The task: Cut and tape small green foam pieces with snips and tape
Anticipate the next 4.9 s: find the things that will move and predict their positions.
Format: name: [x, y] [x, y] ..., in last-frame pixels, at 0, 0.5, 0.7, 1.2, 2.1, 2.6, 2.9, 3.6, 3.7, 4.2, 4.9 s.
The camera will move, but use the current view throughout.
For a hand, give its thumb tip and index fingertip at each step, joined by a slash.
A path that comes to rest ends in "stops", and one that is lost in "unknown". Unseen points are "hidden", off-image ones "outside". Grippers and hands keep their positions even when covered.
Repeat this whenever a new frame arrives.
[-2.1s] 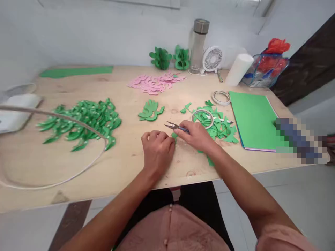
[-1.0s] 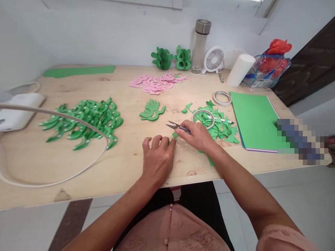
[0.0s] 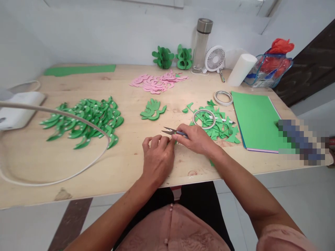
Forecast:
blue-handled thread snips: [175, 132] [179, 127] [180, 126] [181, 124] [179, 126] [179, 129] [179, 129] [190, 118] stops
left hand: [171, 146]/[175, 140] [170, 149]/[177, 143] [172, 148]/[178, 141] [174, 147]/[178, 140] [170, 122]/[169, 122] [171, 125]/[172, 126] [171, 126]/[172, 128] [168, 130]/[170, 132] [171, 130]/[172, 133] [176, 128]/[178, 130] [178, 127]/[177, 131]
right hand: [173, 137]/[177, 138] [176, 130]/[179, 134] [177, 128]/[180, 132] [179, 128]/[184, 129] [178, 132]/[182, 128] [178, 134]/[181, 130] [177, 134]/[182, 131] [187, 123]/[191, 121] stops

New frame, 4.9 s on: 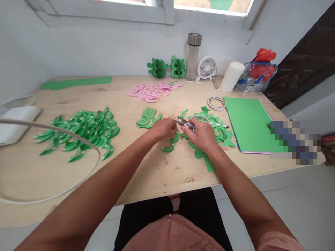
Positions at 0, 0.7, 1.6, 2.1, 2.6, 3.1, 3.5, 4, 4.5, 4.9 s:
left hand: [173, 134]/[173, 137] [173, 133]/[176, 136] [172, 135]/[174, 133] [173, 132]/[175, 135] [174, 131]/[175, 133] [174, 130]/[176, 132] [174, 132]/[176, 131] [173, 130]/[175, 132] [178, 131]/[177, 133] [178, 132]/[177, 134]

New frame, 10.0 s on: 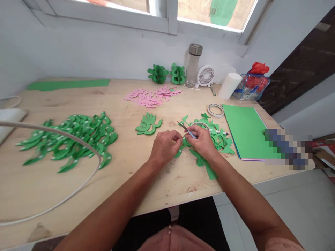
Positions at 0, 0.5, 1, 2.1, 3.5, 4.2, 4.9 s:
curved green foam piece: [181, 149] [181, 149] [180, 145] [184, 140] [182, 144] [178, 144] [177, 149]
left hand: [179, 140]/[181, 143] [185, 142]/[183, 139] [182, 138]/[179, 134] [183, 143]/[186, 134] [184, 140]/[182, 139] [182, 137]/[178, 135] [182, 137]/[180, 136]

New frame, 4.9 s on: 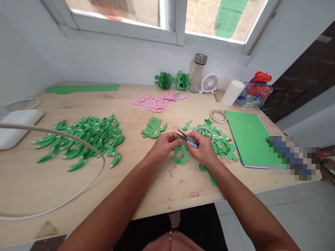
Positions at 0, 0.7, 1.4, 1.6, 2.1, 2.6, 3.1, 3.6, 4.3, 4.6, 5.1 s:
blue-handled thread snips: [187, 138] [190, 137] [186, 138] [185, 137] [184, 139] [183, 140] [187, 139] [194, 136] [193, 137] [192, 137] [191, 140]
curved green foam piece: [181, 153] [174, 143] [175, 145] [177, 148] [178, 149] [177, 149] [171, 143] [175, 144] [180, 149] [182, 150] [181, 153]
left hand: [186, 141]/[184, 140] [179, 135]/[175, 125] [174, 136]/[179, 134] [178, 137]/[180, 137] [181, 139]/[180, 138] [180, 139]/[178, 139] [175, 133]/[172, 133] [179, 135]/[176, 136] [183, 138]/[180, 139] [185, 139]/[183, 140] [187, 141]/[183, 143]
right hand: [187, 144]/[185, 140] [185, 140]/[186, 142] [185, 142]/[184, 151] [184, 143]/[185, 152] [184, 144]/[185, 153] [183, 145]/[186, 155] [185, 144]/[186, 149] [195, 140]/[196, 137] [190, 139]/[188, 140] [190, 139]/[186, 139] [188, 142]/[183, 141]

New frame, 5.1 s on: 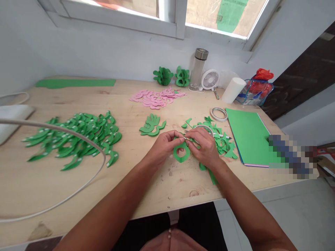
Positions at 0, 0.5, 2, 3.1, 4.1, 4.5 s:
curved green foam piece: [182, 151] [182, 152] [183, 150] [182, 149] [183, 141] [183, 141]
right hand: [188, 141]/[184, 140] [189, 140]/[184, 141] [193, 137]/[191, 138] [187, 141]/[189, 141] stops

